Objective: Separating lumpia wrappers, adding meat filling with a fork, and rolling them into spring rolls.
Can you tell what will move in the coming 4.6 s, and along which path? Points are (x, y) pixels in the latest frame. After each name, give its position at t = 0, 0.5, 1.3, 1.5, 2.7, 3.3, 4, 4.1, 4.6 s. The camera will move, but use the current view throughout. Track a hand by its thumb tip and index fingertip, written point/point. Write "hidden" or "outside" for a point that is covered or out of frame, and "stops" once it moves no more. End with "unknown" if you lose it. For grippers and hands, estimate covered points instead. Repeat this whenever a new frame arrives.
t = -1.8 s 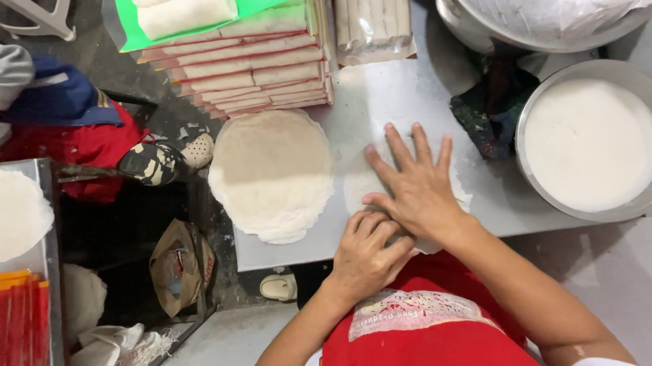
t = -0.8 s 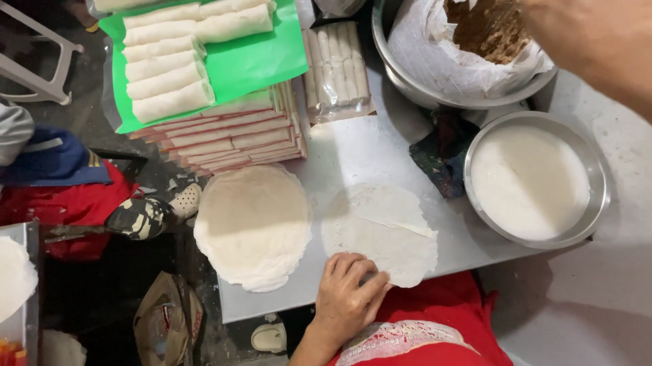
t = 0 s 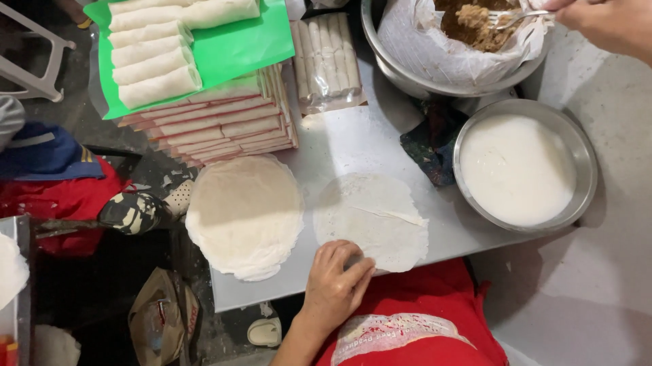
thin lumpia wrapper / spring roll: (371, 221) (365, 222) (365, 222) (365, 222) (369, 209) (363, 208) (370, 205) (369, 202) (348, 207)
metal fork: (514, 16) (382, 232) (390, 241) (392, 230) hidden hidden hidden hidden hidden
portion of brown meat filling: (473, 16) (357, 236) (358, 244) (362, 243) (374, 235) hidden hidden hidden hidden
left hand: (373, 265)/(368, 262) (367, 265)/(365, 267) (366, 264)/(363, 267) (366, 264)/(363, 267) (363, 234)/(364, 235) (365, 239)/(366, 236) (366, 223)/(368, 221) (365, 219)/(375, 213) (331, 233)/(338, 228)
right hand: (557, 9)/(549, 7) (432, 236)/(399, 229) (444, 235)/(417, 229) (447, 232)/(418, 223) (455, 118)/(450, 120) (374, 238)/(376, 242) (390, 215)/(385, 210) (400, 222)/(396, 211) (368, 221)/(357, 222)

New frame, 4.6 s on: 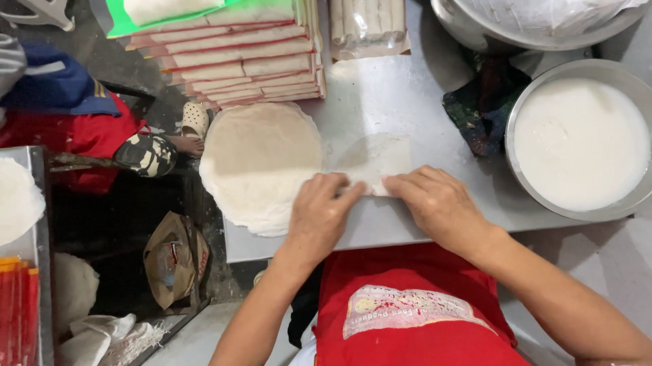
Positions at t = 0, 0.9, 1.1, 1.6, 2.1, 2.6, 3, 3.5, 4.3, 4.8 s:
thin lumpia wrapper / spring roll: (377, 170) (386, 163) (388, 160) (386, 154) (385, 153) (385, 146) (386, 139) (390, 151) outside outside
left hand: (355, 196)/(364, 192) (377, 186)/(382, 185) (378, 175)/(382, 175) (376, 164)/(376, 168) (374, 165)/(373, 161) (364, 147)/(365, 150) (372, 148)/(370, 130) (377, 149)/(385, 137) outside outside
right hand: (398, 187)/(385, 187) (395, 188)/(392, 187) (395, 183)/(398, 185) (396, 173)/(394, 170) (399, 163)/(396, 161) (409, 144)/(397, 146) (397, 155)/(395, 133) (398, 160)/(394, 139) outside outside

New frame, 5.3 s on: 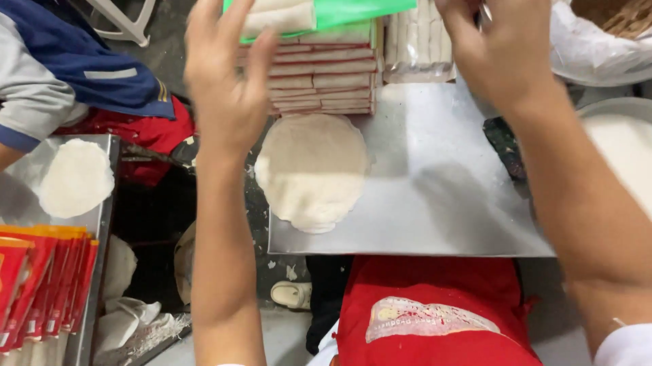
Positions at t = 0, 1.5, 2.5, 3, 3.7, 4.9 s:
stack of round lumpia wrappers: (311, 172) (388, 239) (385, 233) (317, 194) (314, 205) (309, 210)
left hand: (248, 56)/(236, 18) (421, 230)/(426, 211) (441, 223)/(429, 217) (311, 131)/(317, 156) (343, 161)/(342, 164) (342, 183)/(341, 179)
right hand: (446, 5)/(462, 42) (379, 267)/(358, 195) (370, 266)/(362, 232) (434, 150)/(419, 135) (422, 106)/(411, 83) (413, 127)/(389, 126)

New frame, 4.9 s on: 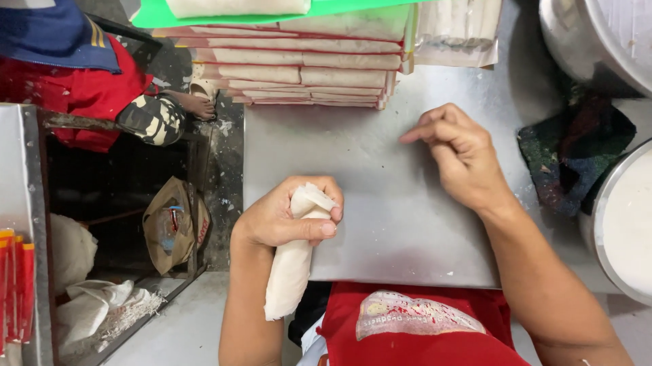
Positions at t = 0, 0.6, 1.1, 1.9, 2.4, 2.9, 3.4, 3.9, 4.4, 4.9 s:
stack of round lumpia wrappers: (294, 250) (281, 253) (277, 257) (356, 233) (461, 318) (456, 360) (385, 288) (371, 222) (396, 224) (403, 232)
left hand: (339, 230)/(337, 219) (308, 237)/(314, 224) (301, 244)/(310, 226) (299, 203)/(308, 171) (483, 348)/(515, 342) outside (356, 332)/(369, 219) (304, 214)/(290, 178) (333, 237)/(339, 218) (354, 251)/(355, 243)
right hand: (434, 141)/(403, 140) (405, 161)/(397, 150) (400, 170)/(368, 160) (384, 276)/(384, 219) (399, 326)/(393, 310) (378, 332)/(375, 299) (389, 304)/(384, 256) (400, 233)/(400, 220) (359, 277)/(365, 258) (385, 253)/(385, 248)

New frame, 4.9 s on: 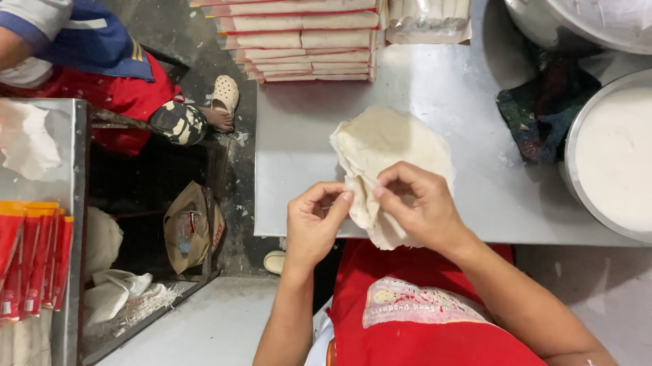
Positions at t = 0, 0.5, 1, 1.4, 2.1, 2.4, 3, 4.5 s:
stack of round lumpia wrappers: (392, 173) (388, 188) (421, 175) (563, 100) (415, 173) (419, 173) (421, 176) (426, 180)
single round lumpia wrapper: hidden hidden (337, 184) (320, 150) (268, 88) stops
left hand: (350, 194)/(351, 188) (364, 171)/(349, 143) (317, 155)/(313, 149) (282, 136)/(266, 120) (352, 185)/(357, 169) (362, 193)/(370, 193) (370, 198)/(375, 200) (370, 180)/(367, 162)
right hand: (377, 192)/(376, 187) (395, 200)/(397, 195) (447, 169)/(440, 148) (563, 136)/(582, 101) (378, 224)/(381, 203) (377, 207)/(381, 199) (391, 198)/(388, 201) (443, 176)/(442, 162)

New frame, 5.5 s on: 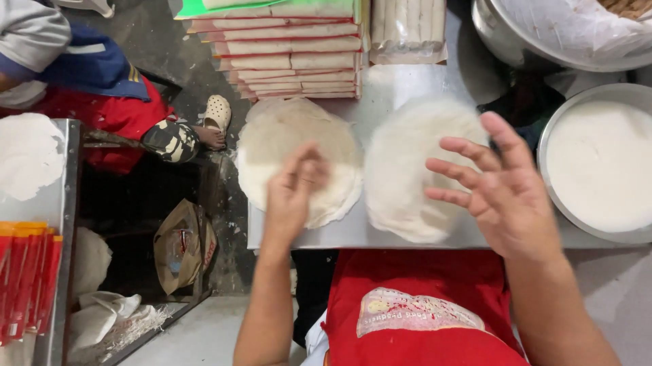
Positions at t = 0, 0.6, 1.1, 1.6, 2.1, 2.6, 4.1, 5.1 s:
stack of round lumpia wrappers: (423, 170) (404, 171) (404, 172) (402, 172) (400, 173) (401, 173) (393, 170) (395, 170)
left hand: (309, 165)/(316, 146) (358, 211)/(343, 165) (362, 209)/(349, 164) (364, 202)/(352, 163) (378, 203)/(362, 162) (377, 203)/(367, 163) (364, 214)/(342, 169) (371, 214)/(352, 168)
right hand: (478, 180)/(484, 124) (398, 205)/(390, 194) (374, 207)/(373, 193) (382, 200)/(377, 192) (389, 194)/(392, 182) (390, 193)/(393, 188) (386, 215)/(378, 208) (378, 210)/(378, 206)

